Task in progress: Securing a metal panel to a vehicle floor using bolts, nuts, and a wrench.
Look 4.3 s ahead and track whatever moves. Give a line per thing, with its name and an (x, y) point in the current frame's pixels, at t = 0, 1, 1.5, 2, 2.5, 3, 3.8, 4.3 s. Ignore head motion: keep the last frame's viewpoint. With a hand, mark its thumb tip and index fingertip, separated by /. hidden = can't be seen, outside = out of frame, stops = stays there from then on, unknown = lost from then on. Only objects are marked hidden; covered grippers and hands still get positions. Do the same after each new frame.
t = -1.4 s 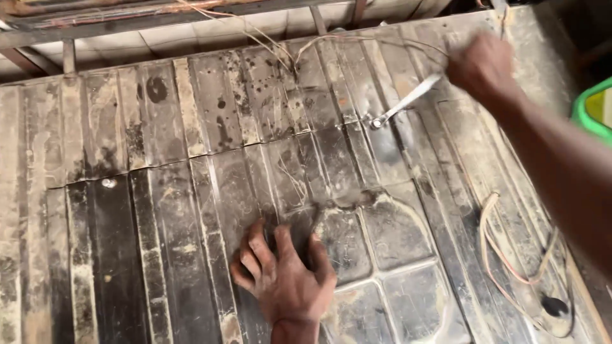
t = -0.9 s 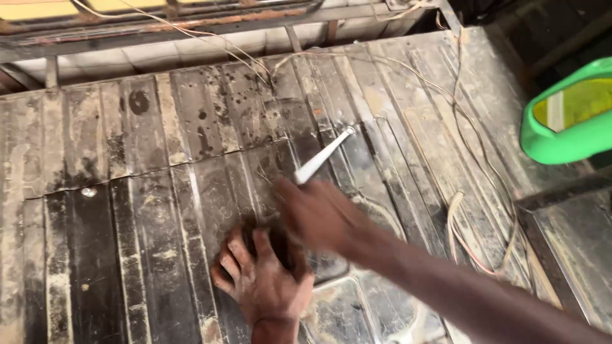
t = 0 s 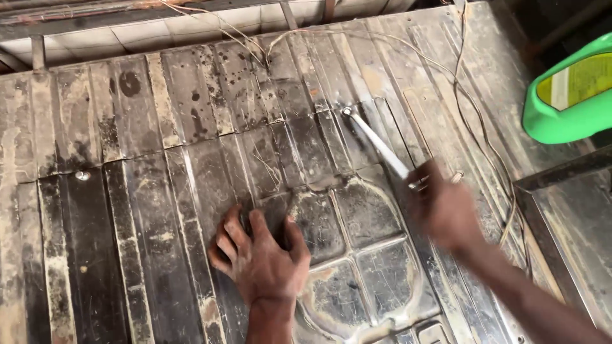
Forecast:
silver wrench: (382, 148) (386, 96) (383, 101) (366, 145) (317, 138) (383, 127) (379, 119) (373, 129)
right hand: (412, 175)/(422, 178) (422, 67)/(428, 80) (409, 90)/(427, 98) (381, 172)/(384, 195) (294, 153)/(275, 169) (424, 133)/(415, 139) (400, 123)/(411, 136) (394, 143)/(398, 158)

